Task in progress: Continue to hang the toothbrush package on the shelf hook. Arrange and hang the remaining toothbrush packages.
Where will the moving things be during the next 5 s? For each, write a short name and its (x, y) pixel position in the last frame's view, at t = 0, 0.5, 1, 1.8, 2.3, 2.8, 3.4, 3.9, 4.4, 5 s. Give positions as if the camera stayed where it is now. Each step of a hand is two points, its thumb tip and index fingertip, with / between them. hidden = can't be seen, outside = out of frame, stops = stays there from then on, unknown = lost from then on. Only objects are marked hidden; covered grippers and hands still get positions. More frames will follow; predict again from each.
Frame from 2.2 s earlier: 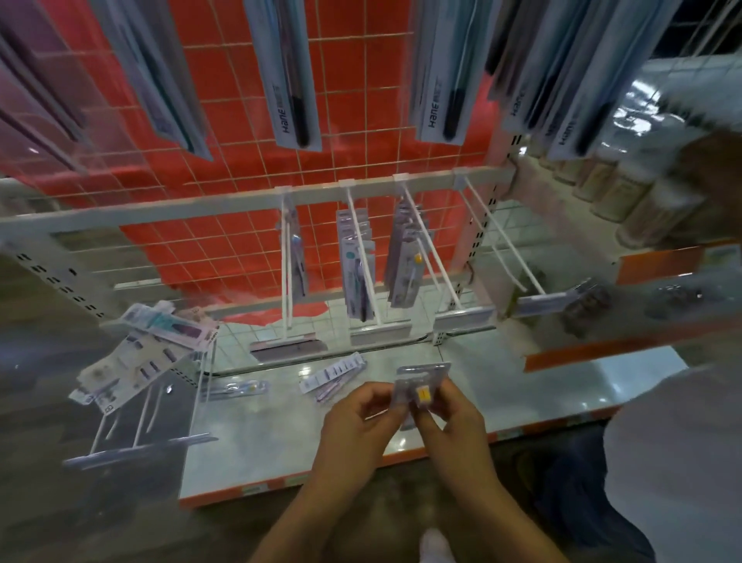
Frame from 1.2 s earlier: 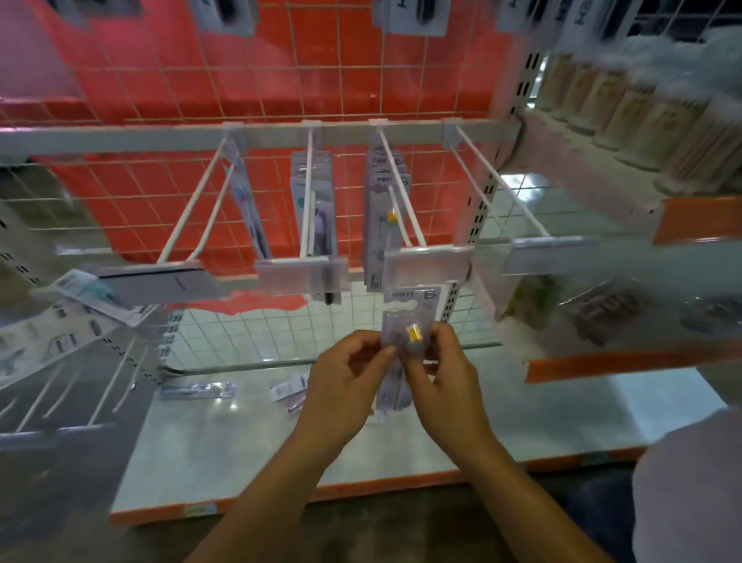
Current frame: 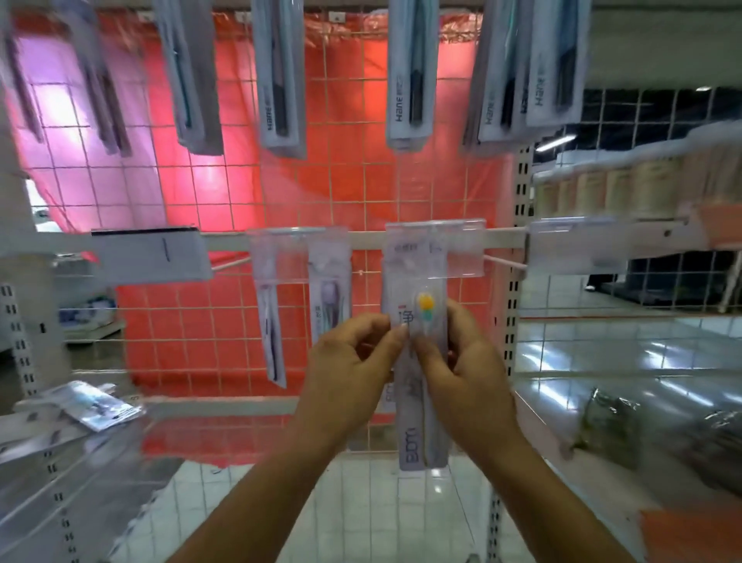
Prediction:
BDM yellow-head toothbrush package: (419, 354) (426, 388) (411, 342) (404, 310) (390, 298) stops
Hane purple toothbrush package: (95, 405) (95, 405) (95, 405) (95, 405) (95, 405) (95, 405) (95, 405) (82, 404) (107, 417) (131, 416)
left hand: (407, 327)/(415, 332) (411, 331)/(422, 336) (399, 315)/(412, 321) (395, 361)/(390, 372) (260, 408)/(269, 416) (45, 367)/(62, 387) outside (21, 441)/(37, 413) (9, 462)/(29, 439) outside
right hand: (409, 325)/(404, 309) (414, 330)/(408, 309) (403, 322)/(414, 317) (394, 370)/(413, 372) (271, 427)/(287, 426) (48, 386)/(40, 393) (4, 433)/(18, 426) (53, 412)/(91, 381) (82, 423)/(94, 414) (86, 414)/(105, 414)

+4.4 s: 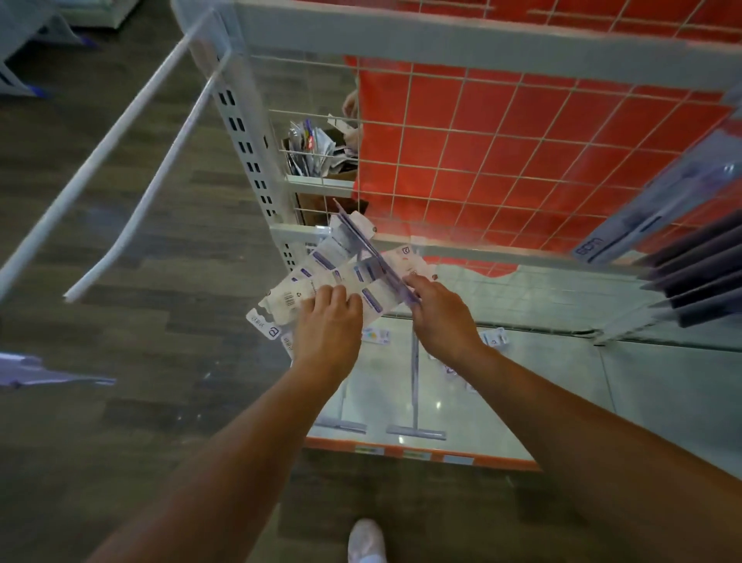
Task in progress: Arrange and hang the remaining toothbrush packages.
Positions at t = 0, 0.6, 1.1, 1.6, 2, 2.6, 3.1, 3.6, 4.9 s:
Hane purple toothbrush package: (378, 258) (442, 285) (497, 290) (523, 289) (714, 270) outside outside outside hidden
BDM pink-and-blue-head toothbrush package: hidden (381, 315) (398, 335) (499, 350) (618, 346) outside outside hidden hidden
left hand: (356, 323)/(352, 298) (354, 356)/(356, 330) (371, 355)/(366, 335) (457, 345)/(448, 337) (587, 277)/(516, 308) outside unknown
right hand: (408, 296)/(400, 277) (467, 325)/(460, 310) (528, 345)/(521, 324) (669, 378)/(626, 367) outside unknown

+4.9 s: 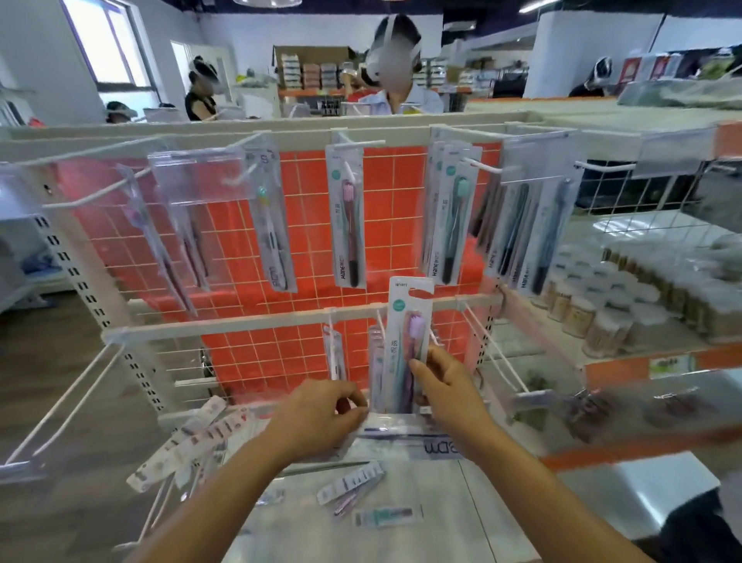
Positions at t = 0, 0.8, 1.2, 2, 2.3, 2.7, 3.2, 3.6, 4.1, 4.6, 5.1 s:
Hane purple toothbrush package: (406, 346) (391, 485) (405, 479) (391, 487) (390, 496) (387, 505) (394, 494) (393, 472) (389, 432) (385, 426) (376, 479)
BDM pink-and-blue-head toothbrush package: (371, 436) (350, 556) (374, 543) (382, 502) (377, 495) (372, 494) (378, 482) (378, 464) (369, 449) (358, 459) (356, 488)
left hand: (369, 403)/(371, 402) (361, 507)/(325, 536) (378, 502)/(374, 490) (389, 474)/(386, 468) (386, 468)/(382, 464) (379, 465)/(373, 465) (385, 451)/(379, 448) (384, 433)/(377, 431) (372, 426)/(373, 414) (361, 437)/(360, 428) (360, 458)/(358, 445)
right hand: (410, 358)/(400, 361) (404, 481)/(400, 487) (409, 485)/(405, 488) (398, 465)/(395, 472) (396, 460)/(391, 461) (394, 455)/(396, 465) (402, 444)/(396, 447) (395, 425)/(397, 425) (391, 393)/(393, 405) (393, 410)/(396, 419) (368, 491)/(366, 487)

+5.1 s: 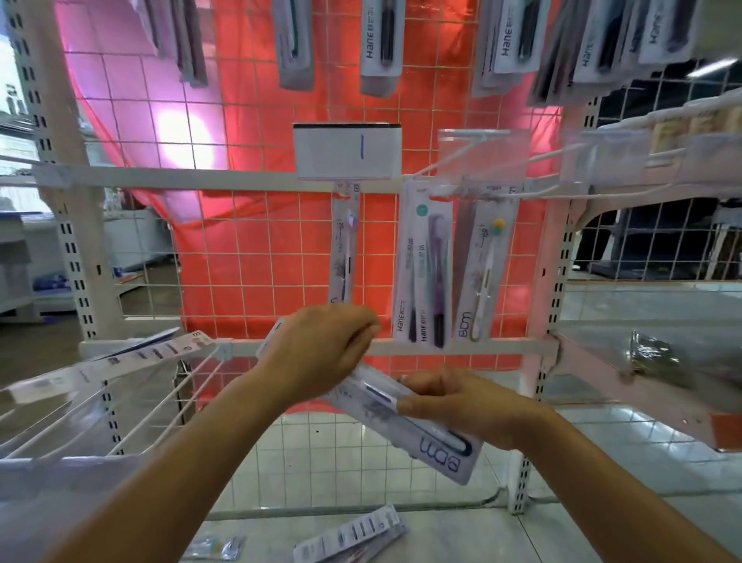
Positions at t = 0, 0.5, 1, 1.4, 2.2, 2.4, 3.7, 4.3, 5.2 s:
BDM pink-and-blue-head toothbrush package: (369, 398) (342, 416) (328, 366) (341, 358) (351, 276) (352, 282) (351, 292) (351, 263) (344, 262)
left hand: (381, 320)/(376, 325) (302, 337)/(273, 308) (307, 362)/(321, 356) (321, 351)/(340, 342) (335, 274)/(355, 262) (335, 282)/(354, 270) (334, 282)/(353, 274) (319, 299)/(310, 283) (175, 379)/(181, 375)
right hand: (392, 400)/(387, 412) (349, 425)/(335, 420) (330, 392)/(321, 376) (330, 384)/(331, 362) (347, 300)/(343, 273) (344, 306)/(341, 284) (344, 297)/(342, 279) (344, 275)/(356, 261) (231, 393)/(230, 400)

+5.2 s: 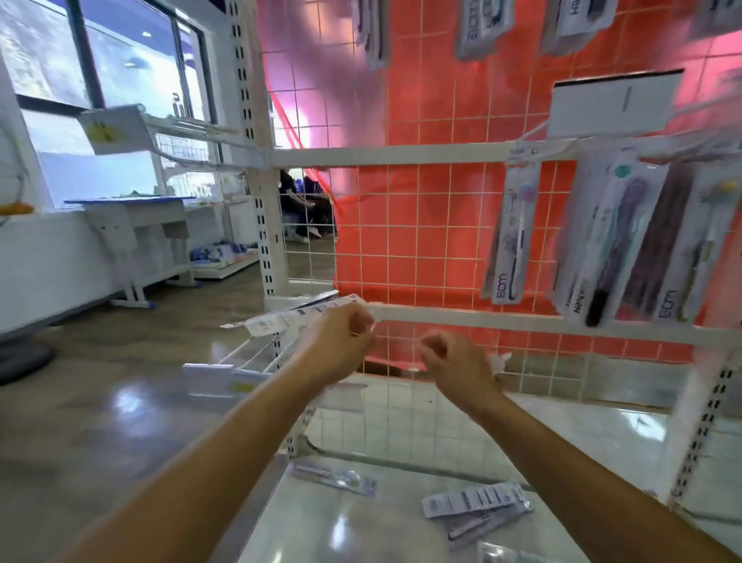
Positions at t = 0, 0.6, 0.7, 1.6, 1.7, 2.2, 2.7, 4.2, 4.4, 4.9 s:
BDM yellow-head toothbrush package: (301, 316) (309, 314) (307, 314) (321, 296) (326, 290) (326, 300) (365, 316) (474, 369) (501, 371) (515, 379)
BDM pink-and-blue-head toothbrush package: (290, 308) (286, 303) (288, 301) (290, 284) (290, 274) (298, 292) (327, 312) (439, 308) (472, 340) (466, 359)
left hand: (380, 327)/(382, 325) (297, 303)/(288, 291) (298, 298)/(288, 291) (294, 290)/(287, 301) (296, 283)/(294, 288) (333, 290)/(325, 305) (344, 276)/(362, 312) (454, 321)/(457, 337) (486, 360)/(484, 370) (483, 391)/(483, 403)
right hand: (417, 346)/(413, 352) (323, 300)/(326, 305) (318, 305)/(320, 304) (319, 293)/(310, 290) (323, 286)/(315, 278) (344, 290)/(338, 280) (392, 319)/(382, 323) (506, 352)/(488, 347) (517, 349)/(505, 350) (523, 345)/(566, 281)

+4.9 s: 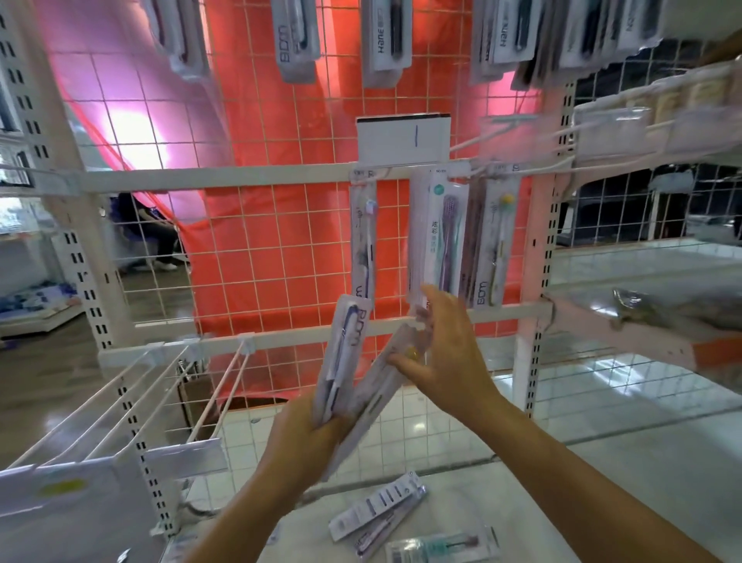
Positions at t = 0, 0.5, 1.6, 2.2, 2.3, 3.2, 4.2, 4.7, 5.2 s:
BDM yellow-head toothbrush package: (377, 389) (448, 375) (577, 243) (557, 253) (545, 246) (533, 232) stops
BDM pink-and-blue-head toothbrush package: (336, 377) (393, 402) (511, 278) (506, 280) (496, 282) (452, 321) (395, 303) (416, 266) (392, 272)
left hand: (353, 406)/(354, 418) (423, 400)/(427, 400) (535, 279)/(544, 274) (530, 275)/(527, 271) (520, 276)/(516, 274) (475, 326)/(470, 320) (367, 331)/(391, 271) (392, 295)/(387, 227) (387, 285)/(367, 235)
right hand: (381, 354)/(408, 288) (444, 358)/(432, 344) (557, 219)/(556, 209) (542, 226)/(541, 218) (533, 223)/(532, 214) (500, 275)/(487, 238) (412, 330)/(412, 313) (407, 271)/(414, 264) (384, 276)/(391, 269)

